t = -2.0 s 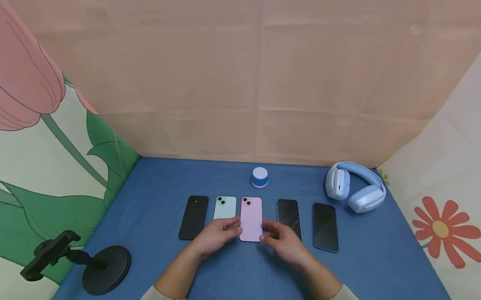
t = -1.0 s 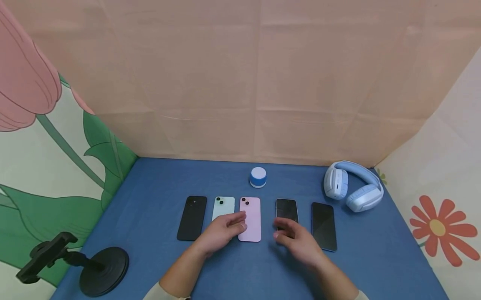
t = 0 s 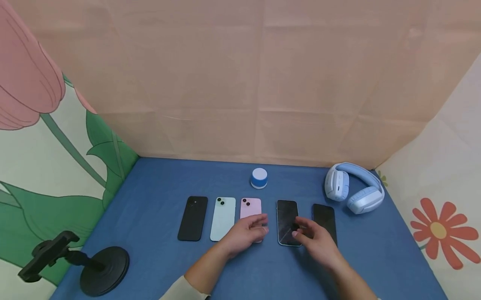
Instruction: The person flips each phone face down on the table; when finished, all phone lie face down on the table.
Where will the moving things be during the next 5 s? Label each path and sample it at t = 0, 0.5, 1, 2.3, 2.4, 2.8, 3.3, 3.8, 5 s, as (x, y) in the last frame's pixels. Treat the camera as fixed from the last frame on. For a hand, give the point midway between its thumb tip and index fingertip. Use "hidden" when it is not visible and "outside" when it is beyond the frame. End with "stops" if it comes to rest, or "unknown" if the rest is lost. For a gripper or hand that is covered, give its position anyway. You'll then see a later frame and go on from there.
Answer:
left hand: (264, 222) (272, 224) (275, 225) (273, 218) (273, 218) (274, 218) (277, 219) (275, 220) (273, 223)

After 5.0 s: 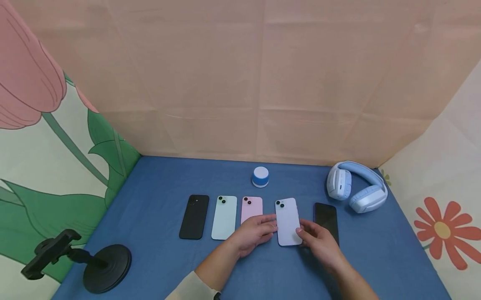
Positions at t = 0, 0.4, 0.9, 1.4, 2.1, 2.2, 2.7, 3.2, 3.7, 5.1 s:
left hand: (274, 222) (270, 221) (267, 220) (266, 220) (266, 220) (266, 220) (266, 220) (269, 221) (276, 220) (299, 228)
right hand: (294, 225) (290, 226) (286, 225) (285, 226) (286, 226) (286, 226) (286, 226) (287, 227) (293, 228) (329, 228)

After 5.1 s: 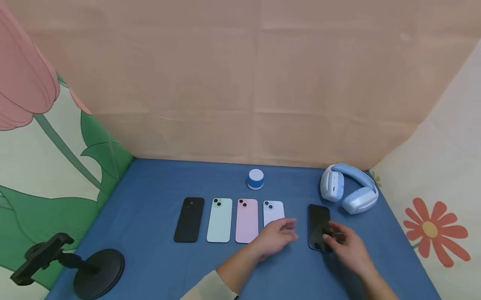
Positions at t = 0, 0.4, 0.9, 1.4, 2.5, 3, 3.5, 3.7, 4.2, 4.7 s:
dark blue smartphone: (319, 227) (319, 227) (319, 227) (320, 228) (317, 223) (314, 221) (311, 220) (308, 220) (303, 219) (300, 221)
left hand: (294, 229) (299, 232) (305, 233) (309, 235) (307, 234) (304, 229) (302, 227) (302, 227) (297, 225) (291, 224)
right hand: (323, 229) (326, 228) (325, 226) (325, 226) (322, 220) (316, 218) (312, 217) (310, 217) (307, 218) (307, 222)

